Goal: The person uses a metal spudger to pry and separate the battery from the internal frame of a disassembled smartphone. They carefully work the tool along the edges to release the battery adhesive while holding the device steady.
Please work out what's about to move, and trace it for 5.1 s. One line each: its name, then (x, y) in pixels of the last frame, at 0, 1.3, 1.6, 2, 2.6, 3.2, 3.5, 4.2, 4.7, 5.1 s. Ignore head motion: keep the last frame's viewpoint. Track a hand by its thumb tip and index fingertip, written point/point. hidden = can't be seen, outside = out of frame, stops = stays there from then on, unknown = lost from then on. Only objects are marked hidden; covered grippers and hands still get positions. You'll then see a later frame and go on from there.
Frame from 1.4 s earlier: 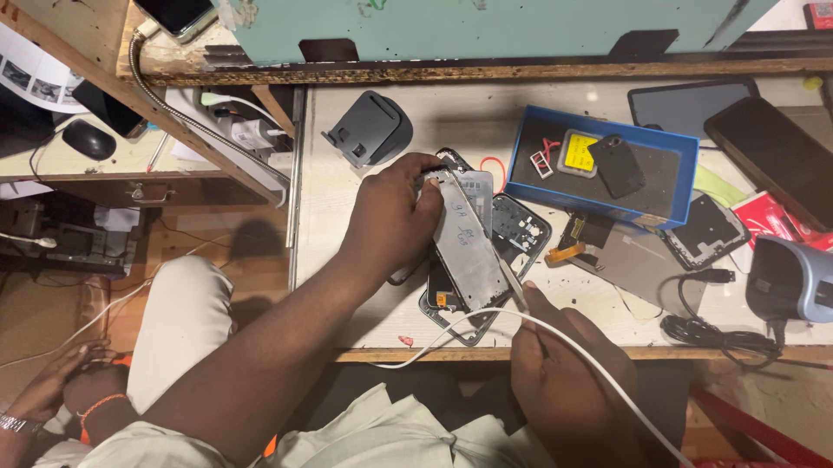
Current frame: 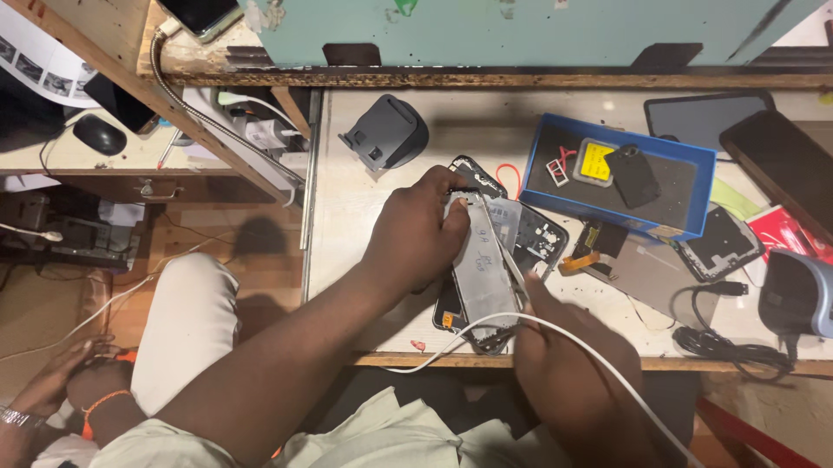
silver phone internal frame: (479, 266) (480, 273) (480, 273) (459, 252) (443, 283) (450, 289) (456, 290) stops
metal spudger: (509, 264) (516, 274) (513, 239) (526, 233) (538, 276) (527, 265) (550, 287) (537, 277) (529, 259) (540, 269)
left hand: (462, 205)/(460, 185) (467, 210)/(455, 186) (470, 209)/(457, 187) (466, 213)/(453, 172) (470, 235)/(474, 218) (479, 244)/(467, 233) (483, 243)/(461, 235) (479, 244)/(465, 234) (485, 249)/(466, 242) (478, 241)/(468, 231)
right hand: (528, 319)/(529, 278) (540, 335)/(541, 291) (524, 274)/(523, 238) (538, 282)/(539, 243) (559, 337)/(560, 289) (540, 312)/(542, 270) (571, 346)/(570, 299) (555, 332)/(554, 284) (548, 294)/(545, 262) (557, 329)/(560, 283)

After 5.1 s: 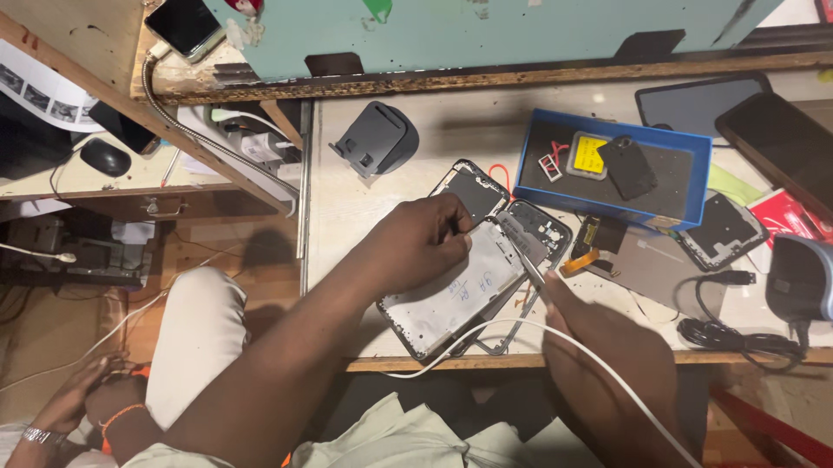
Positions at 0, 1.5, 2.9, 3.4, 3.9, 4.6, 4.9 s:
silver phone internal frame: (450, 289) (466, 283) (481, 257) (466, 235) (457, 209) stops
metal spudger: (530, 268) (592, 256) (624, 243) (638, 255) (586, 291) (583, 292) (559, 288)
left hand: (468, 243)/(459, 233) (472, 248)/(476, 222) (499, 307)/(506, 222) (499, 298)/(485, 179) (487, 263)/(471, 172) (488, 266)/(472, 176) (493, 263)/(472, 180)
right hand: (550, 328)/(551, 281) (629, 296)/(615, 271) (624, 251)/(619, 255) (642, 257)/(639, 246) (560, 283)/(568, 266) (557, 282)/(565, 265) (540, 275)/(551, 262)

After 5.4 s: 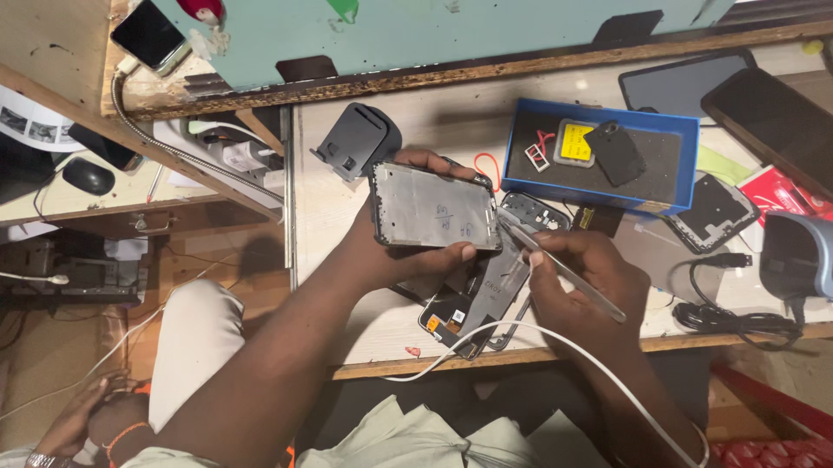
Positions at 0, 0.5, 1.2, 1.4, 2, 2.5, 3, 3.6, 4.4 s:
silver phone internal frame: (436, 208) (437, 210) (439, 212) (437, 211) (439, 208) (428, 201) (421, 196) stops
metal spudger: (564, 270) (554, 260) (570, 254) (554, 265) (545, 266) (574, 258) (539, 267) (605, 258) (637, 255)
left hand: (466, 255)/(443, 173) (469, 260)/(446, 176) (468, 263)/(447, 176) (466, 262)/(445, 177) (466, 257)/(445, 176) (456, 245)/(439, 168) (446, 234)/(432, 160) (449, 232)/(435, 162) (453, 229)/(436, 158)
right hand: (535, 254)/(545, 243) (530, 249)/(536, 234) (553, 238)/(556, 219) (528, 251)/(538, 227) (526, 255)/(522, 237) (552, 243)/(561, 223) (525, 263)/(527, 245) (562, 246)/(573, 230) (570, 241)/(580, 231)

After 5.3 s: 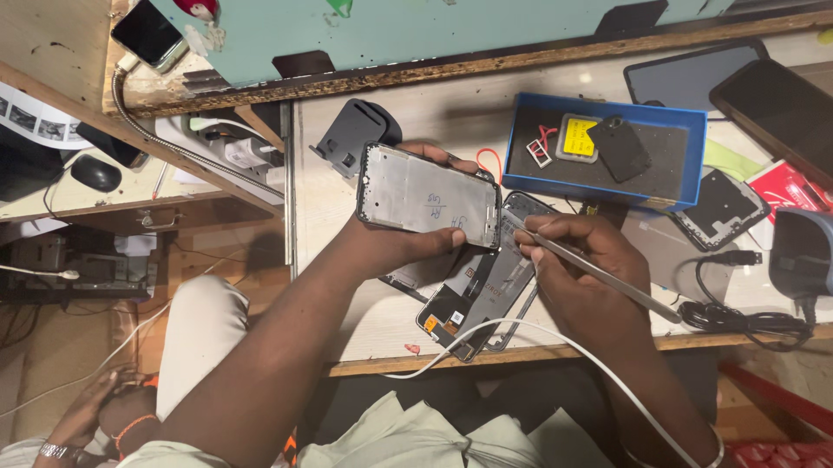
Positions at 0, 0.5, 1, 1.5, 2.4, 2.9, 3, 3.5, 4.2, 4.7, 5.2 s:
silver phone internal frame: (429, 198) (432, 198) (432, 199) (433, 199) (436, 204) (439, 208) stops
metal spudger: (594, 270) (575, 264) (576, 274) (577, 277) (555, 281) (551, 273) (551, 258) (552, 267) (546, 307) (540, 305) (566, 311)
left hand: (458, 239)/(445, 164) (474, 252)/(439, 165) (475, 251)/(440, 168) (474, 252)/(439, 166) (478, 253)/(446, 166) (479, 260)/(454, 176) (479, 260)/(452, 175) (474, 255)/(448, 172) (441, 220)/(460, 186) (451, 215)/(463, 195) (451, 209)/(458, 192)
right hand: (538, 247)/(545, 230) (541, 246)/(538, 234) (526, 253)/(530, 241) (526, 255)/(534, 243) (520, 256)/(522, 250) (517, 250)/(518, 244) (519, 231)/(518, 220) (520, 237)/(520, 223) (519, 284)/(515, 274) (517, 284)/(513, 275) (518, 294)/(519, 270)

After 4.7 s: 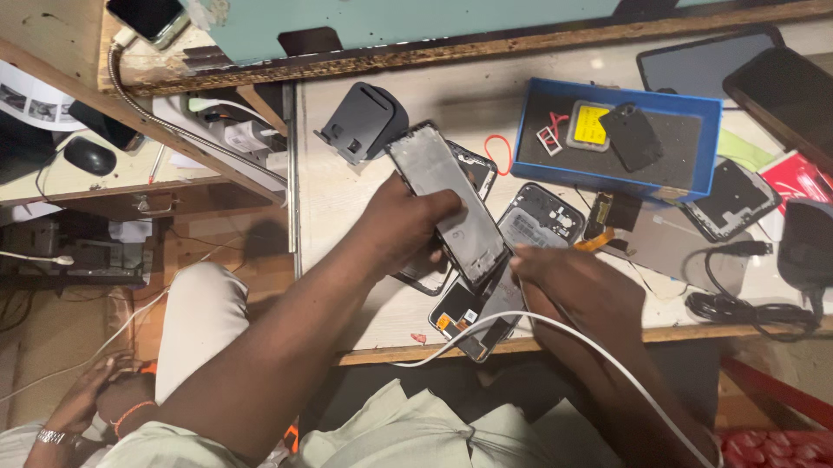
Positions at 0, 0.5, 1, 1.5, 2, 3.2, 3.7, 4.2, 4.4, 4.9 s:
silver phone internal frame: (448, 203) (443, 204) (448, 205) (447, 201) (448, 201) (479, 238) (479, 236) (477, 229) (510, 278) (506, 262)
metal spudger: (547, 298) (573, 304) (567, 313) (575, 298) (575, 285) (616, 315) (606, 321) (599, 288) (586, 269) (627, 351)
left hand: (456, 206)/(468, 185) (456, 199)/(463, 182) (460, 202)/(468, 184) (458, 202)/(466, 184) (459, 202)/(468, 183) (491, 239)/(495, 237) (493, 238)/(495, 236) (490, 232)/(492, 232) (515, 284)/(527, 267) (517, 265)/(521, 270)
right hand: (523, 276)/(519, 267) (524, 286)/(526, 262) (527, 289)/(525, 268) (533, 268)/(532, 247) (526, 255)/(526, 236) (553, 279)/(560, 253) (552, 294)/(559, 275) (539, 262)/(537, 243) (532, 238)/(532, 219) (567, 307)/(576, 289)

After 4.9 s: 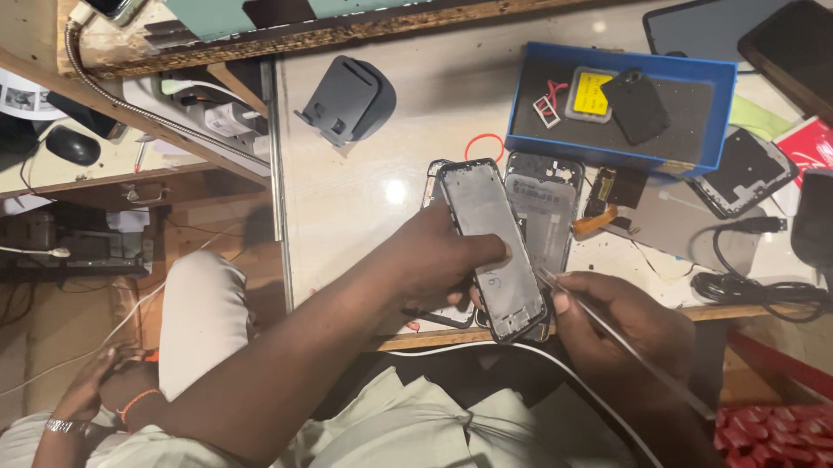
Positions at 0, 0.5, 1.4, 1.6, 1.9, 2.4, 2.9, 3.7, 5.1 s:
silver phone internal frame: (492, 247) (491, 247) (491, 250) (490, 244) (486, 240) (482, 242) (475, 233) (473, 224) (464, 211)
metal spudger: (622, 341) (622, 341) (607, 308) (629, 341) (614, 309) (585, 290) (593, 300) (621, 284) (660, 301)
left hand: (503, 250)/(508, 255) (506, 249)/(509, 249) (501, 249)/(505, 246) (500, 245)/(503, 241) (497, 240)/(504, 233) (495, 246)/(499, 242) (490, 233)/(494, 233) (486, 227)/(489, 225) (480, 212)/(483, 202)
right hand: (559, 293)/(568, 274) (558, 297)/(561, 280) (543, 274)/(547, 252) (563, 300)/(566, 283) (552, 280)/(549, 261) (524, 253)/(524, 229) (527, 256)/(532, 235) (544, 259)/(555, 242) (572, 261)/(582, 239)

